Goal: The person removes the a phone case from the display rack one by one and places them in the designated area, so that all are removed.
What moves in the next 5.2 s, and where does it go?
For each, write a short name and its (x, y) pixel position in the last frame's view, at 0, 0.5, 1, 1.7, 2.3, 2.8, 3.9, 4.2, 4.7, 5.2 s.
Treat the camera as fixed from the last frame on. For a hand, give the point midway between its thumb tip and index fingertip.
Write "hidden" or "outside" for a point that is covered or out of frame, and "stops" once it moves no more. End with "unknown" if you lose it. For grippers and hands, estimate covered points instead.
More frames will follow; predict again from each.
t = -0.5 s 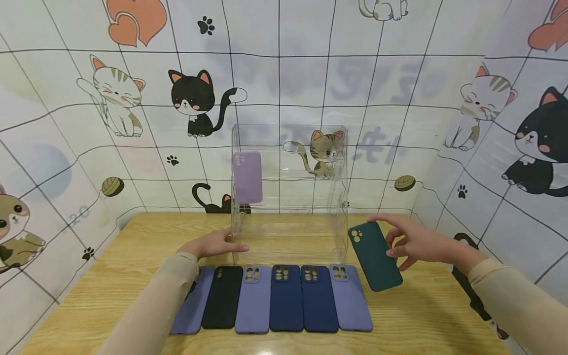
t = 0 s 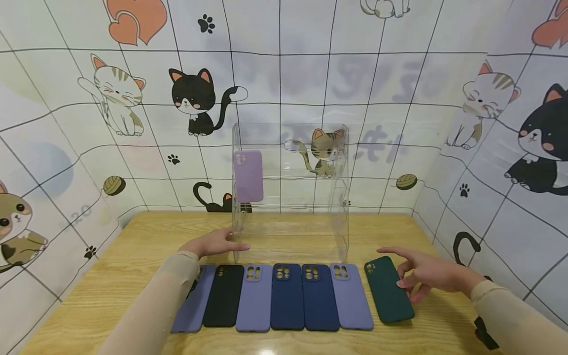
right hand: (390, 267) (389, 274) (388, 278) (387, 280) (380, 252) (332, 188) (261, 163) stops

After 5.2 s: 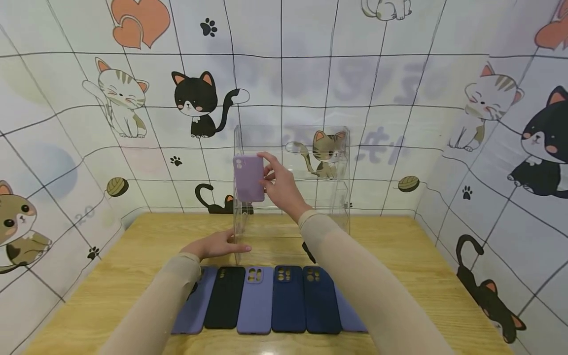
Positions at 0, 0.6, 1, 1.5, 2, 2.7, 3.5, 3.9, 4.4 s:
pinkish lilac phone case: (249, 178) (257, 170) (267, 176) (290, 216) (306, 232) (370, 233) (412, 286) (418, 296) hidden
right hand: (262, 168) (270, 158) (281, 162) (301, 201) (319, 214) (382, 215) (418, 267) (423, 278) unknown

